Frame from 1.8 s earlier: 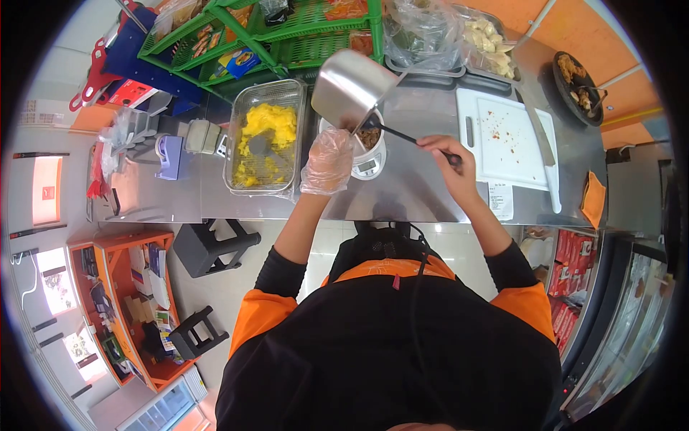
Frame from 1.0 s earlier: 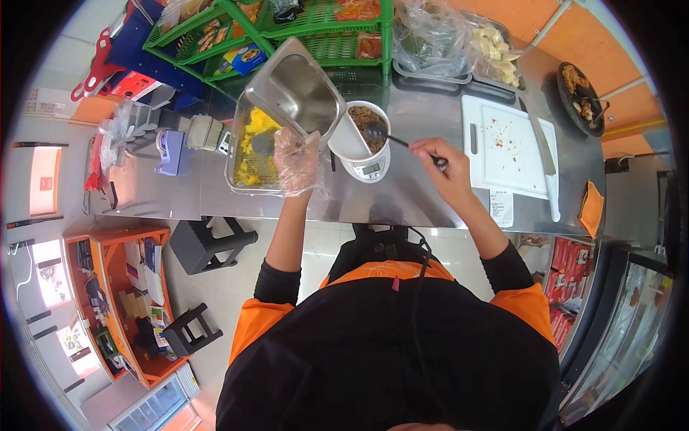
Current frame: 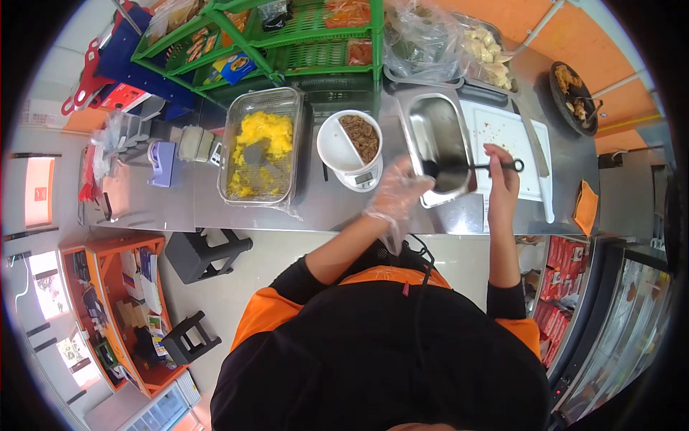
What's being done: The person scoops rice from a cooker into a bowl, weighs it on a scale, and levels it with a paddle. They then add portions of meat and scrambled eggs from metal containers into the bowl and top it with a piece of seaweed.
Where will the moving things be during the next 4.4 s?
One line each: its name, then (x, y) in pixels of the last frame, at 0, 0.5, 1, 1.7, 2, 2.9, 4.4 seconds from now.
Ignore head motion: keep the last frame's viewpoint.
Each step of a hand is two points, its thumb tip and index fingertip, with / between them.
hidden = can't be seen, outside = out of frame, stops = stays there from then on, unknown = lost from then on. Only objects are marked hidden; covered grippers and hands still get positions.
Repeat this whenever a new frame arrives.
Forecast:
small stainless steel pan: (437, 145) (482, 166) (554, 97) (539, 87) stops
black long-handled spoon: (472, 167) (502, 193) (558, 115) (547, 101) (542, 99) (542, 99) hidden
white divided paper bowl: (350, 141) (350, 141) (350, 141) (347, 142) (343, 143) (431, 152) (431, 152)
clear plastic wrap sheet: (262, 142) (262, 142) (262, 142) (262, 142) (262, 142) (262, 142) (236, 94)
left hand: (433, 182)/(428, 164) (472, 192)/(470, 181) (396, 197)/(388, 185) (341, 179)/(325, 170) (332, 170)/(323, 166) (398, 177)/(388, 167) (199, 130)/(197, 125)
right hand: (495, 156)/(487, 147) (506, 202)/(503, 195) (562, 123)/(561, 123) (552, 106)/(549, 105) (568, 136)/(566, 131) (514, 181)/(513, 174) (235, 71)/(238, 70)

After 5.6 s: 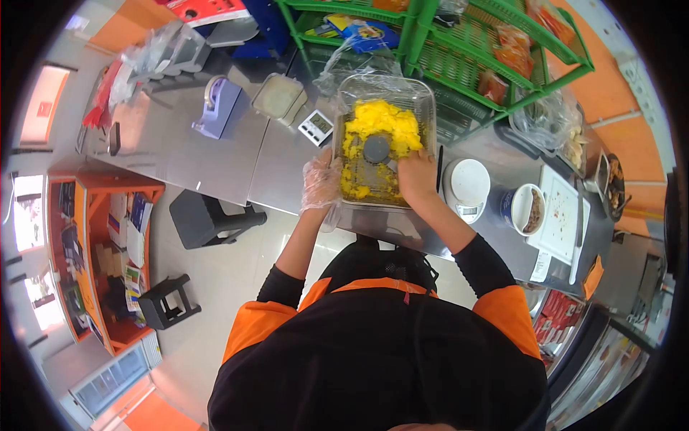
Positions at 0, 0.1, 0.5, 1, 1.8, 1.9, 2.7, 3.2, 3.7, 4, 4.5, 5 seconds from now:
gray measuring scoop: (377, 150) (377, 149) (380, 134) (376, 111) (361, 151) (364, 133) (375, 157) (353, 182) (355, 178) (366, 171) (374, 164) (426, 170)
left hand: (339, 160)/(337, 149) (338, 162)/(336, 150) (336, 163)/(336, 152) (338, 166)/(336, 152) (337, 166)/(333, 152) (337, 168)/(332, 154) (333, 173)/(328, 157) (332, 165)/(335, 148) (348, 181)/(337, 152) (343, 165)/(338, 137) (366, 172)/(362, 146) (420, 179)/(416, 137)
right hand: (406, 172)/(406, 168) (406, 170)/(407, 167) (404, 165)/(403, 156) (388, 144)/(382, 127) (385, 176)/(377, 160) (386, 166)/(376, 149) (397, 192)/(388, 175) (363, 212)/(360, 201) (376, 194)/(368, 189) (394, 189)/(385, 184) (400, 181)/(392, 177) (455, 194)/(445, 185)

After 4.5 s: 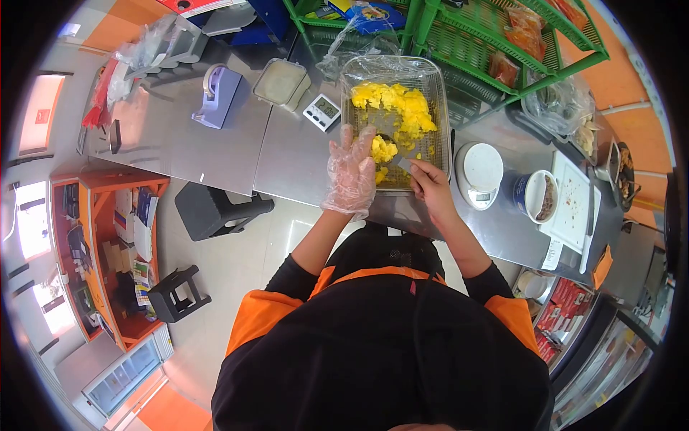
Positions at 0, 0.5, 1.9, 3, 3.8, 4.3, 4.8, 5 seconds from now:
gray measuring scoop: (384, 149) (431, 153) (536, 197) (491, 165) (392, 153) stops
clear plastic wrap sheet: (363, 51) (363, 51) (363, 51) (363, 51) (363, 51) (364, 56) (391, 79) (405, 115)
left hand: (376, 158)/(371, 130) (436, 166)/(429, 120) (534, 224)/(534, 203) (494, 191)/(495, 172) (339, 121)/(322, 104) (342, 50)/(323, 30) (353, 89)/(351, 82) (350, 146)/(353, 133)
right hand: (412, 167)/(403, 162) (470, 181)/(459, 171) (550, 239)/(555, 224) (529, 206)/(524, 192) (411, 155)/(415, 140) (376, 35)/(370, 30) (454, 91)/(458, 46) (482, 150)/(485, 119)

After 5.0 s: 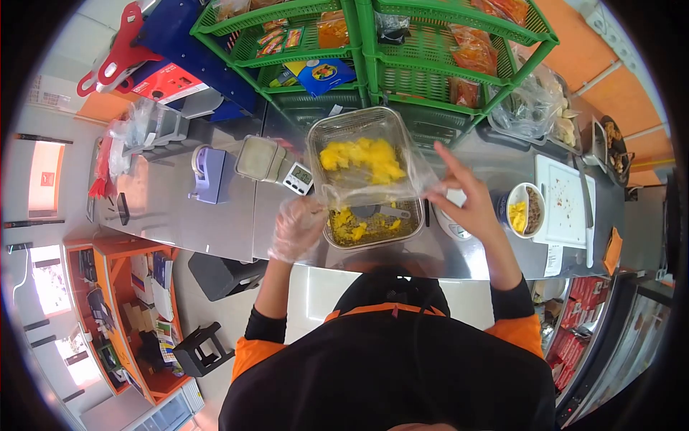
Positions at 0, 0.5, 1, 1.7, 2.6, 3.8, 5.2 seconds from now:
clear plastic wrap sheet: (368, 172) (368, 188) (370, 189) (364, 182) stops
left hand: (320, 216)/(319, 204) (348, 227)/(353, 206) (339, 245)/(342, 237) (351, 276)/(354, 274) (506, 277)/(511, 269) (498, 267)/(504, 259) (480, 268)/(483, 259)
right hand: (434, 198)/(430, 168) (429, 252)/(424, 244) (434, 256)/(430, 246) (430, 257)/(431, 252) (552, 273)/(559, 263) (567, 262)/(571, 253) (561, 137)/(559, 126)

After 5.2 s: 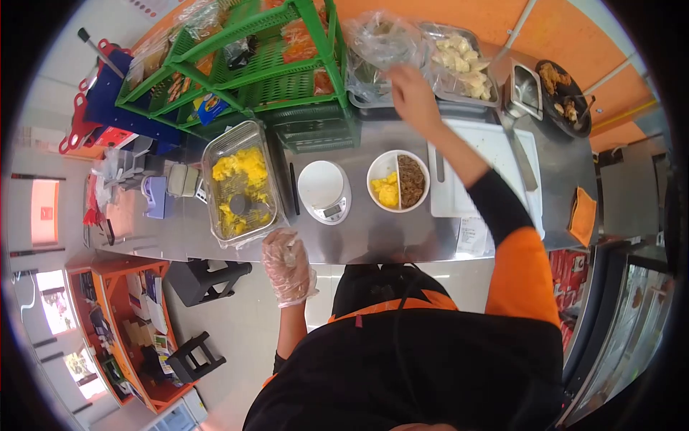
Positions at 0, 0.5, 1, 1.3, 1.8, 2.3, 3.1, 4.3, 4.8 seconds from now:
clear packet of seaweed: hidden hidden hidden (384, 23) (388, 63) (439, 137) (373, 121) hidden hidden
zip packet of brown condiment: hidden hidden hidden hidden hidden (132, 70) (168, 62) (375, 186) (388, 166)
left hand: (299, 245)/(294, 235) (296, 239)/(293, 227) (296, 239)/(294, 229) (230, 206)/(225, 196) (131, 75)/(131, 76) (119, 78)/(122, 81) (160, 75)/(162, 74) (365, 180)/(364, 179) (379, 175)/(386, 167)
right hand: (400, 84)/(385, 73) (392, 66)/(395, 65) (395, 54)/(394, 51) (390, 4)/(398, 1) (389, 37)/(387, 22) (449, 113)/(459, 84) (411, 114)/(395, 102) (388, 189)/(400, 171) (401, 181)/(402, 168)

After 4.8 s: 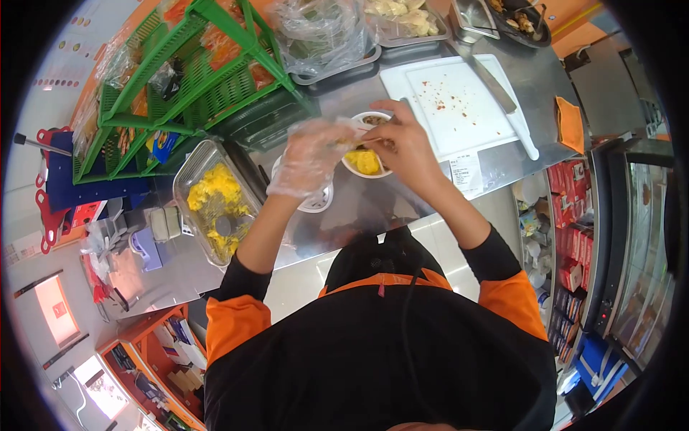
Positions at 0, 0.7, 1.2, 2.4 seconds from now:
zip packet of brown condiment: (353, 135) (363, 130) (354, 140) (365, 127)
left hand: (347, 148)/(351, 136) (369, 168)/(365, 141) (371, 178)/(363, 152) (359, 149)/(361, 124)
right hand: (372, 146)/(368, 132) (383, 128)/(375, 117) (367, 138)/(361, 127) (371, 147)/(367, 137)

